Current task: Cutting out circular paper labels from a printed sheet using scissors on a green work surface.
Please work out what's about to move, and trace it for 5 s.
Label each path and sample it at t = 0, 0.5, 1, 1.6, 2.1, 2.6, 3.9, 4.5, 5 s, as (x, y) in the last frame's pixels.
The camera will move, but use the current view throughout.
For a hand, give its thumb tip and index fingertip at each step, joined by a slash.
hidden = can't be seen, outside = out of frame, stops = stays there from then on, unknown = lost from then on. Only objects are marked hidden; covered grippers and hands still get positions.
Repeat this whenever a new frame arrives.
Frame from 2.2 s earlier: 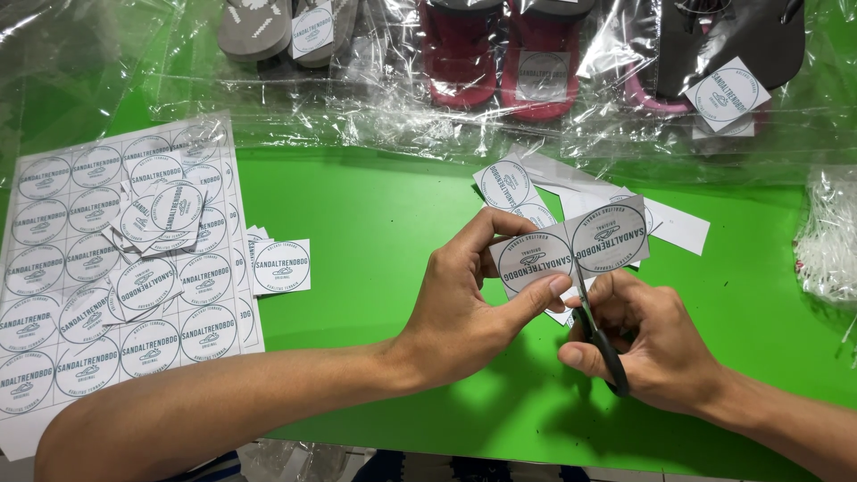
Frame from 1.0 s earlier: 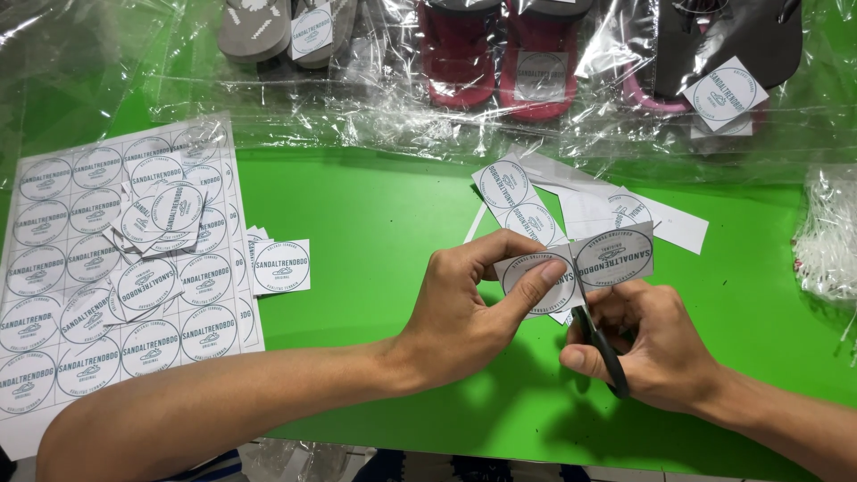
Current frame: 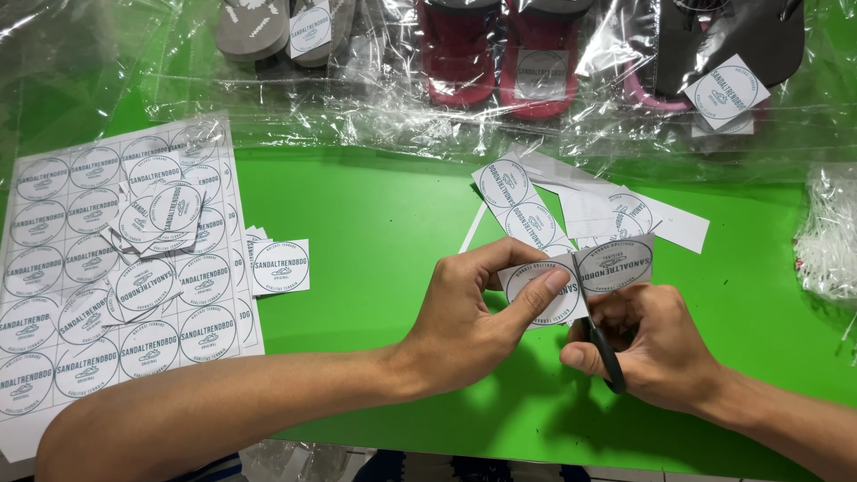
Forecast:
black-handled scissors: (591, 325) (590, 325) (591, 322) (604, 315) (658, 254) (639, 250) (634, 258) (653, 230) (658, 225)
short printed label piece: (545, 288) (544, 288) (544, 288) (535, 274) (549, 252) (555, 250) hidden hidden hidden
long strip of printed labels: (528, 221) (528, 221) (528, 221) (528, 221) (528, 221) (536, 183) (542, 296) (554, 298) (542, 298)
square label with round logo: hidden hidden hidden (585, 267) (585, 267) (585, 267) (621, 291) (652, 288) (677, 275)
thin white paper sliver: (473, 228) (473, 228) (473, 228) (473, 228) hidden hidden (493, 203) (499, 213) (506, 221)
left hand: (561, 278)/(556, 282) (560, 277)/(556, 284) (561, 279)/(557, 283) (549, 262)/(551, 265) (538, 252)/(538, 227) (511, 262)/(544, 209) (525, 297)/(540, 266) (538, 324)/(534, 278) (518, 344)/(528, 263)
right hand: (563, 358)/(578, 330) (561, 356)/(579, 330) (561, 356)/(578, 328) (572, 339)/(604, 312) (615, 267)/(656, 228) (603, 274)/(651, 217) (603, 281)/(655, 216) (635, 256)/(679, 191) (654, 256)/(682, 188)

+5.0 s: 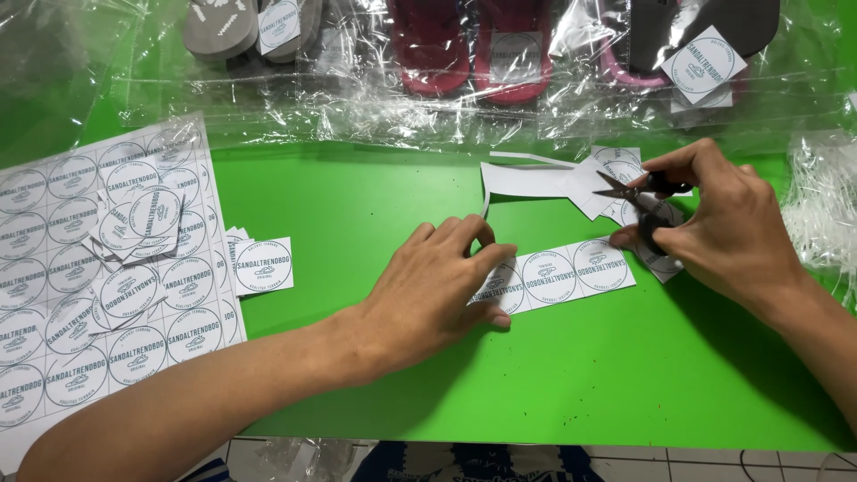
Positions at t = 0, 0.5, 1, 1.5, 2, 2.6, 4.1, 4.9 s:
black-handled scissors: (640, 204) (595, 276) (611, 284) (667, 242) (691, 216) (610, 290) (609, 307) (603, 303)
long strip of printed labels: (522, 283) (518, 300) (529, 294) (550, 283) (568, 237) (557, 131) (556, 188) (549, 194)
square label with round logo: (659, 252) (646, 211) (646, 211) hidden hidden hidden hidden hidden
thin white paper sliver: (485, 208) (477, 203) (481, 211) (500, 303) stops
left hand: (503, 330)/(509, 249) (507, 332)/(503, 268) (506, 333)/(520, 261) (536, 323)/(522, 288) (567, 263)/(561, 284) (563, 203)/(553, 231) (567, 244)/(529, 265) (563, 244)/(528, 265)
right hand: (638, 234)/(661, 165) (582, 325)/(588, 251) (595, 309)/(597, 256) (608, 277)/(645, 208) (638, 241)/(671, 186) (581, 322)/(607, 276) (583, 338)/(585, 308) (580, 343)/(579, 300)

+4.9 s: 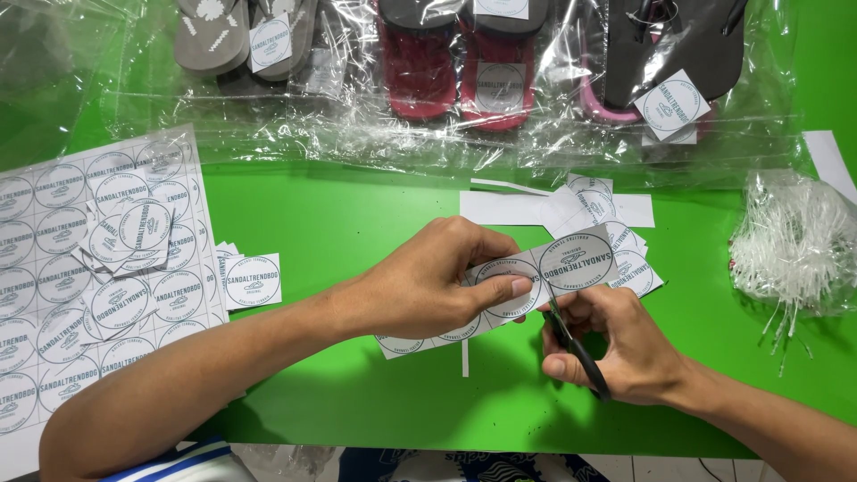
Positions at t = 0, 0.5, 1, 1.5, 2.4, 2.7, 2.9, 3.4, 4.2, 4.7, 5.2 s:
long strip of printed labels: (501, 289) (499, 289) (498, 289) (498, 289) (498, 297) (499, 292) (501, 292) (503, 305) (503, 305) (504, 313) (503, 313)
left hand: (528, 285)/(497, 302) (528, 281)/(484, 299) (527, 276)/(476, 296) (527, 276)/(479, 299) (530, 286)/(493, 311) (534, 273)/(489, 303) (531, 273)/(508, 304) (533, 284)/(519, 312) (532, 285)/(515, 313) (536, 289)/(514, 319) (536, 289)/(510, 322)
right hand: (542, 368)/(546, 324) (539, 365)/(554, 321) (536, 363)/(552, 323) (536, 362)/(547, 323) (537, 367)/(552, 325) (538, 361)/(555, 322) (538, 362)/(554, 323) (539, 366)/(554, 334) (539, 364)/(554, 325) (539, 364)/(551, 337) (537, 364)/(553, 341)

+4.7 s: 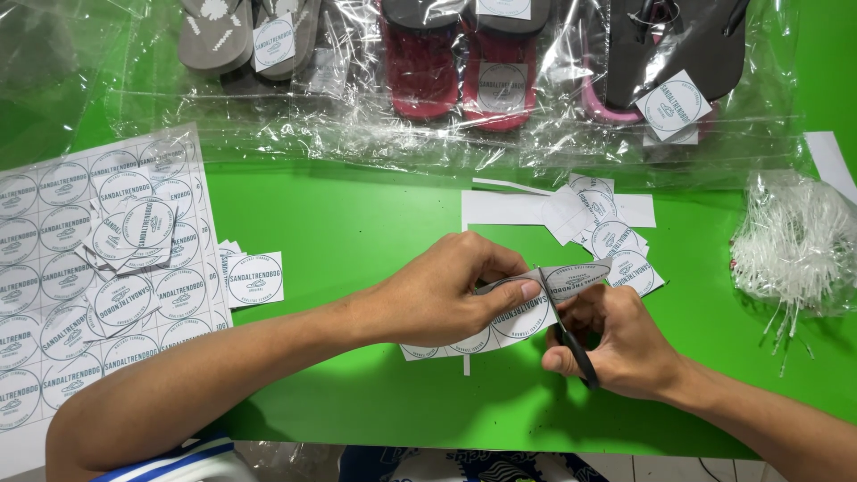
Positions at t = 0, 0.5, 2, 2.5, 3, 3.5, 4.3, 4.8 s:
black-handled scissors: (564, 331) (563, 331) (635, 267) (624, 283) (615, 288) (568, 332) stops
long strip of printed labels: (506, 311) (505, 311) (510, 275) (510, 269) (512, 255) (522, 278) stops
left hand: (538, 287)/(515, 318) (538, 287)/(511, 320) (525, 285)/(520, 297) (526, 281)/(518, 289) (522, 261)/(499, 279) (528, 282)/(501, 299) (532, 279)/(511, 299) (532, 276)/(504, 299)
right hand: (540, 363)/(552, 336) (539, 363)/(555, 340) (585, 277)/(617, 248) (576, 301)/(599, 253) (583, 307)/(587, 273) (541, 362)/(545, 314) stops

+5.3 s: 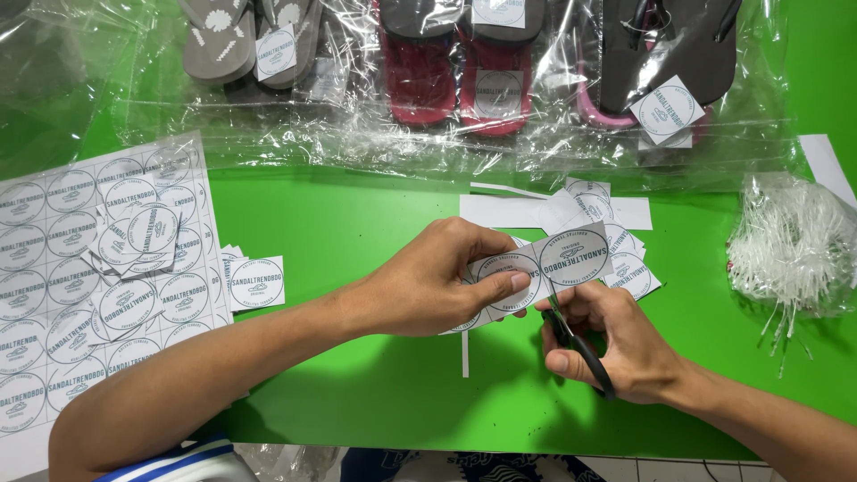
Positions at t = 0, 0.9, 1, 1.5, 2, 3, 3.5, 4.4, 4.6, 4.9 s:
long strip of printed labels: (518, 278) (515, 276) (515, 276) (515, 277) (514, 277) (514, 283) (517, 294) stops
right hand: (545, 361)/(543, 317) (544, 363)/(555, 320) (543, 363)/(556, 320) (542, 364)/(559, 320) (539, 362)/(559, 322) (541, 360)/(559, 320) (540, 361)/(553, 323) (539, 360)/(551, 333) (536, 357)/(553, 337) (533, 357)/(563, 353)

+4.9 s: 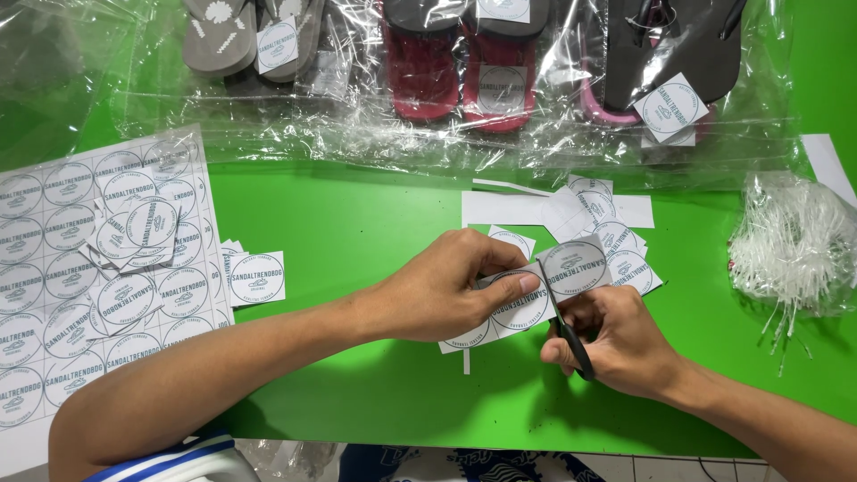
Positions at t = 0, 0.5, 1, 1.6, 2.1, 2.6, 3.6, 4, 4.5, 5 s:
black-handled scissors: (562, 324) (594, 299) (596, 297) (565, 324) stops
long strip of printed labels: (520, 297) (501, 311) (524, 207) (545, 260) (543, 257) (543, 257) (542, 258) (542, 262) stops
left hand: (537, 280)/(495, 305) (538, 292)/(505, 309) (524, 219)/(510, 238) (538, 277)/(535, 292) (538, 278)/(535, 295) (538, 278)/(530, 293) (539, 274)/(532, 297) (538, 277)/(531, 300) stops
right hand: (535, 354)/(565, 350) (553, 314)/(577, 281) (563, 319)/(574, 284) (540, 349)/(554, 310) (540, 351)/(550, 308) (541, 351)/(559, 311) (540, 350)/(563, 316) (542, 351)/(559, 311) (542, 351)/(560, 313) (541, 354)/(543, 316)

